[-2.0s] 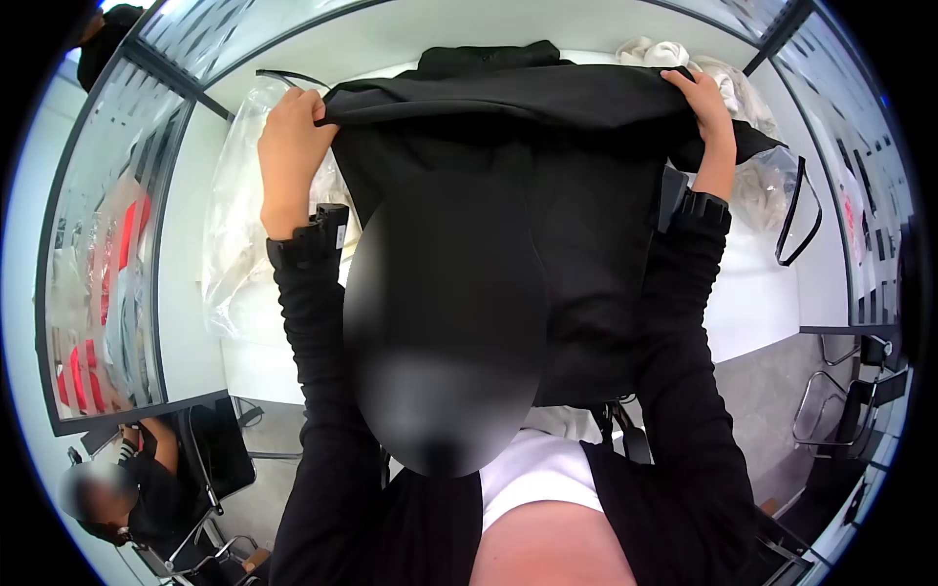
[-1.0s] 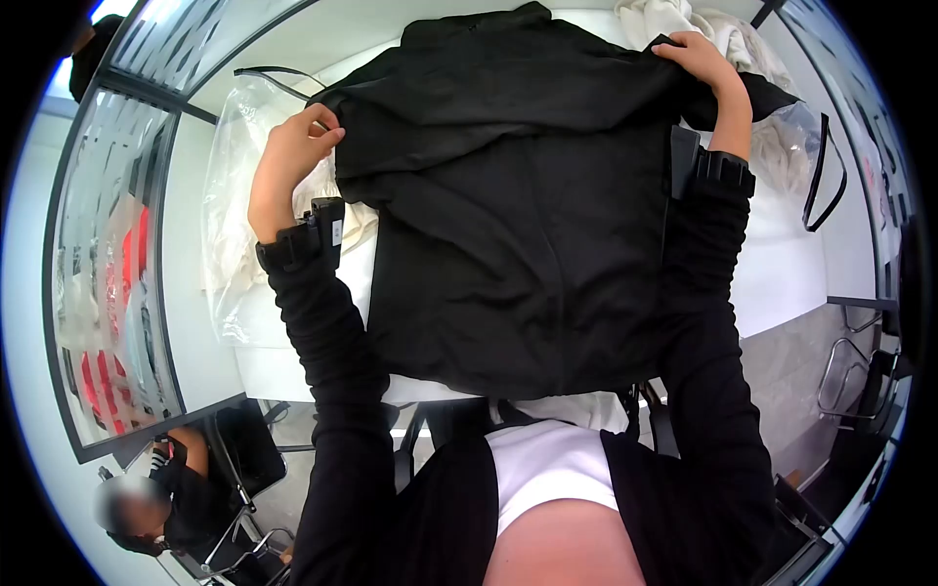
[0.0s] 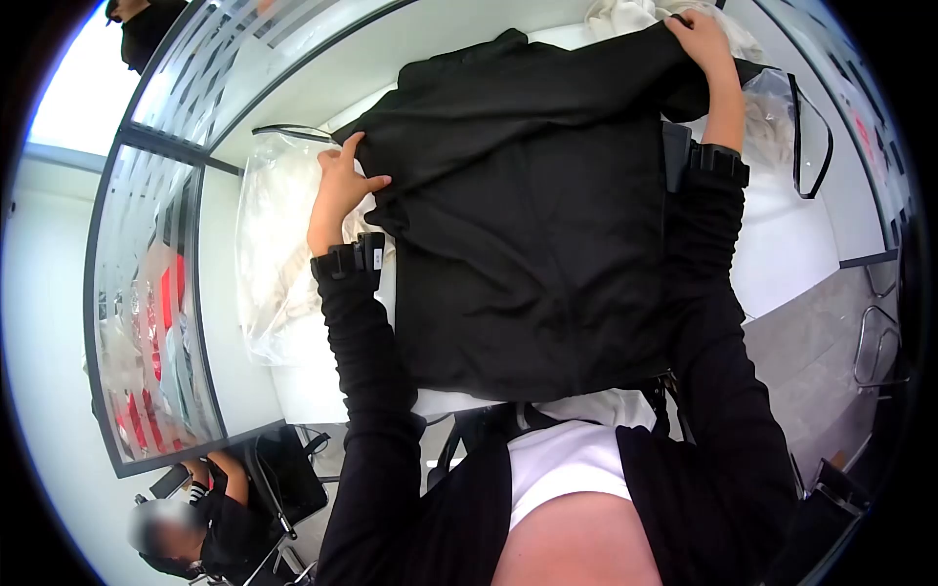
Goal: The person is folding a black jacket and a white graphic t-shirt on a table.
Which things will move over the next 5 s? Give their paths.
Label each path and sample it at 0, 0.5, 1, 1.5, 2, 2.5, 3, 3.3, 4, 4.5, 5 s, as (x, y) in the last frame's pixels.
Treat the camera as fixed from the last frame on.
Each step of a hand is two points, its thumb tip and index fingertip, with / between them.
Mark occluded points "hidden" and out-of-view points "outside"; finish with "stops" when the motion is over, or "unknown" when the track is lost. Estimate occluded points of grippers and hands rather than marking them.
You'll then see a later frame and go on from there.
black jacket: (525, 215) (524, 219) (526, 221) (532, 226) (529, 220) (554, 224) (595, 230) (571, 223) (558, 231) (554, 239) (537, 219)
left hand: (382, 182)/(357, 133) (395, 226)/(366, 175) (399, 306)/(405, 273) (407, 347)/(409, 312) (430, 307)/(435, 268) (461, 299)/(472, 256) (502, 293)/(518, 252) (492, 304)/(506, 262) (443, 318)/(459, 271) (331, 90)/(361, 79) (265, 136)/(261, 128)
right hand: (668, 21)/(680, 24) (659, 24)/(673, 27) (653, 17)/(665, 20) (657, 9)/(660, 14) (641, 22)/outside (606, 12)/outside (798, 35)/(788, 34) (771, 77)/(787, 109) (794, 31)/(798, 43) (457, 87)/(451, 75) (553, 126)/(550, 117)

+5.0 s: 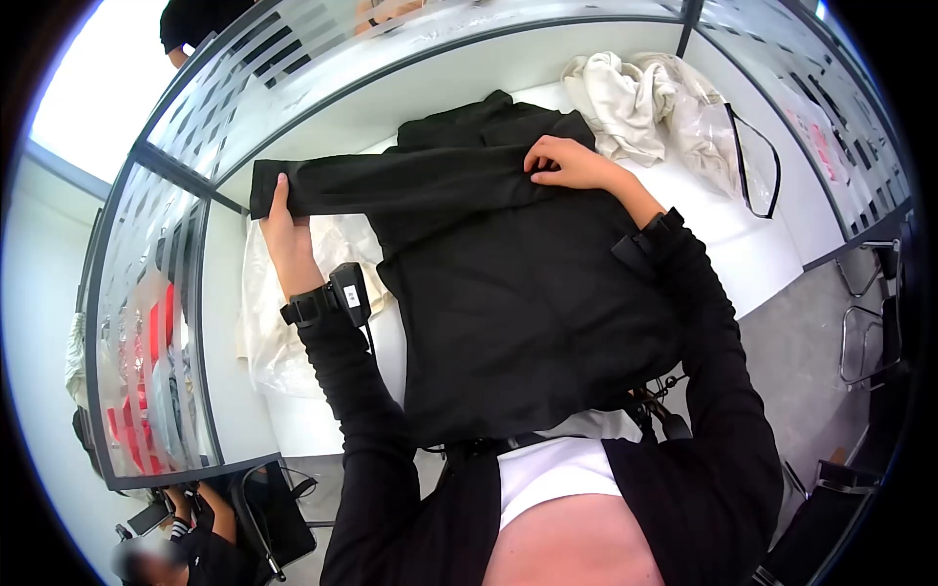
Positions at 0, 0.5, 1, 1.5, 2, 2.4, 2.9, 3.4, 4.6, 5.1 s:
left hand: (283, 174)/(279, 167) (407, 193)/(389, 163) (427, 193)/(417, 179) (376, 202)/(371, 201) (406, 214)/(404, 199) (384, 219)/(382, 216) (400, 213)/(343, 179) (394, 205)/(364, 190) (412, 233)/(422, 189) (408, 226)/(410, 175)
right hand: (535, 177)/(533, 169) (547, 160)/(545, 155) (568, 139)/(558, 123) (570, 154)/(566, 136) (578, 148)/(580, 137) (580, 134)/(586, 125) (579, 143)/(576, 111) (574, 146)/(569, 113) (600, 161)/(562, 136) (575, 163)/(581, 153)

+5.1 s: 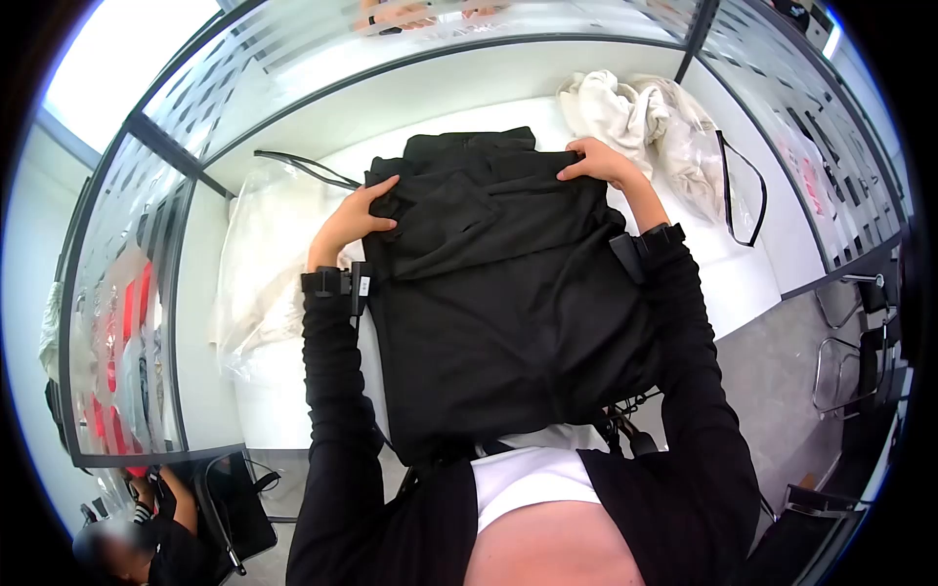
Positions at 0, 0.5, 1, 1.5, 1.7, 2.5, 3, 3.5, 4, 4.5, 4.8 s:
black jacket: (501, 287) (500, 233) (503, 255) (503, 254) (502, 254) (513, 255) stops
left hand: (391, 225)/(398, 175) (376, 149)/(371, 98) (345, 274)/(355, 267) (383, 224)/(381, 193) (425, 246)/(431, 214) (457, 301)/(459, 283) (456, 306)/(467, 264) (462, 303)/(479, 243) (454, 294)/(477, 246) (448, 306)/(482, 257) (462, 296)/(489, 251)
right hand: (562, 177)/(570, 169) (545, 93)/(557, 69) (620, 236)/(608, 217) (578, 264)/(545, 216) (576, 266)/(547, 223) (590, 270)/(574, 273) (587, 266)/(571, 238) (590, 246)/(568, 234) (593, 250)/(569, 239) (597, 253)/(565, 248) (595, 256)/(563, 245)

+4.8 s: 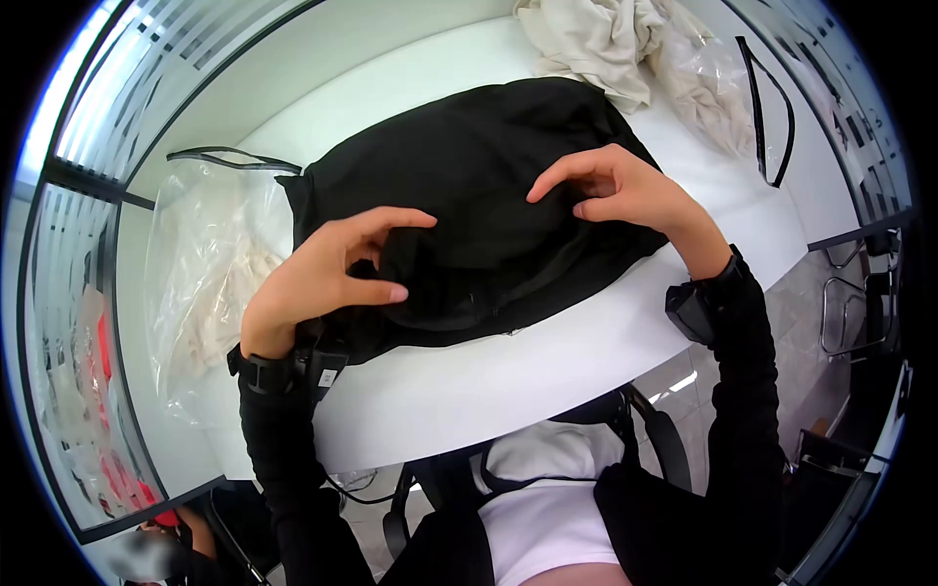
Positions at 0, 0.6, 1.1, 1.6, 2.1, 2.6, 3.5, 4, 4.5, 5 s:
left hand: (400, 296)/(430, 225) (364, 280)/(405, 196) (384, 287)/(411, 188) (387, 270)/(394, 157) (428, 283)/(443, 238) (465, 284)/(450, 300) (431, 254)/(400, 250) (454, 246)/(461, 230) (474, 272)/(484, 280) (471, 279)/(459, 266)
right hand: (590, 211)/(542, 201) (585, 212)/(562, 195) (580, 201)/(568, 197) (573, 197)/(557, 179) (556, 203)/(537, 163) (548, 244)/(539, 248) (562, 211)/(564, 189) (552, 210)/(536, 196) (543, 264)/(558, 241) (548, 253)/(575, 226)

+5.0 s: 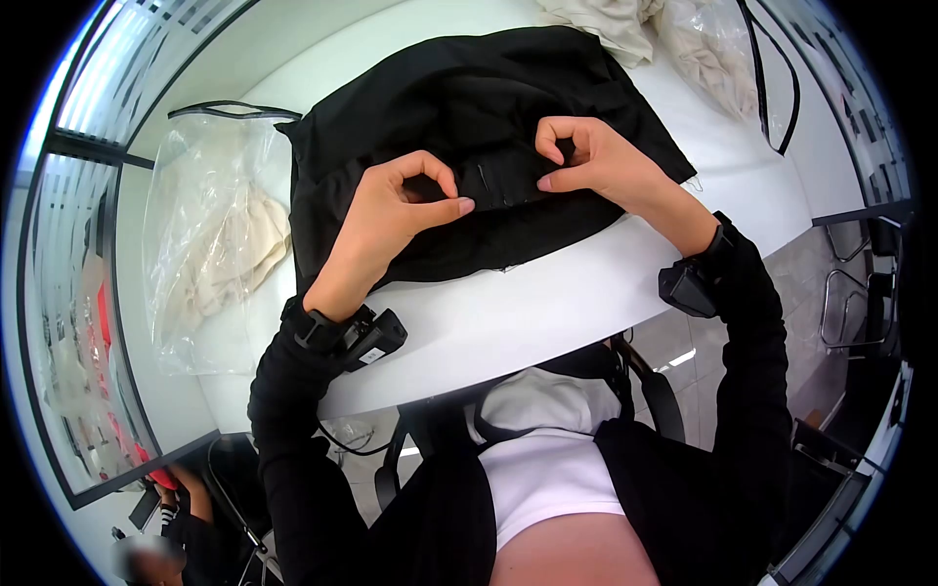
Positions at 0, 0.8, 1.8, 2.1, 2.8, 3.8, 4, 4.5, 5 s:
left hand: (463, 211)/(452, 197) (428, 178)/(408, 109) (392, 130)/(416, 106) (407, 134)/(417, 127) (402, 137)/(413, 129) (420, 246)/(402, 230) (414, 245)/(401, 224) (311, 168)/(293, 135) (298, 148)/(309, 127)
right hand: (544, 190)/(570, 163) (552, 174)/(527, 131) (573, 103)/(547, 87) (570, 88)/(549, 88) (571, 91)/(553, 103) (584, 200)/(599, 190) (576, 194)/(593, 182) (572, 133)/(585, 142) (599, 161)/(574, 149)

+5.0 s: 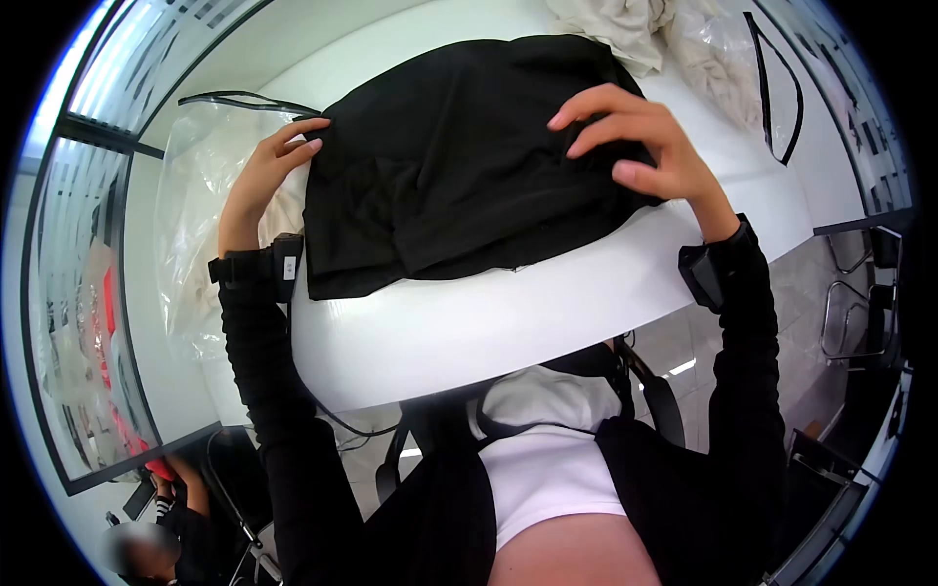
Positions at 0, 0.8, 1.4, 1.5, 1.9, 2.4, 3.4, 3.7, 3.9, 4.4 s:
black jacket: (481, 161) (483, 156) (462, 172) (434, 192) (455, 205) (513, 195) (521, 183) (521, 197) (524, 198) (537, 197)
left hand: (314, 143)/(325, 123) (331, 169)/(327, 126) (291, 193)/(304, 102) (263, 207)/(275, 99) (344, 209)/(367, 91) (477, 157)/(467, 57) (535, 309)/(582, 250) (493, 249)/(498, 212) (437, 201)/(400, 207) (450, 182)/(449, 168)
right hand: (610, 166)/(586, 153) (618, 89)/(614, 93) (606, 112)/(601, 94) (589, 133)/(584, 122) (578, 151)/(575, 139) (572, 106)/(559, 84) (575, 128)/(584, 89) (584, 115)/(592, 106) (590, 110)/(611, 139) (580, 166)/(568, 134)

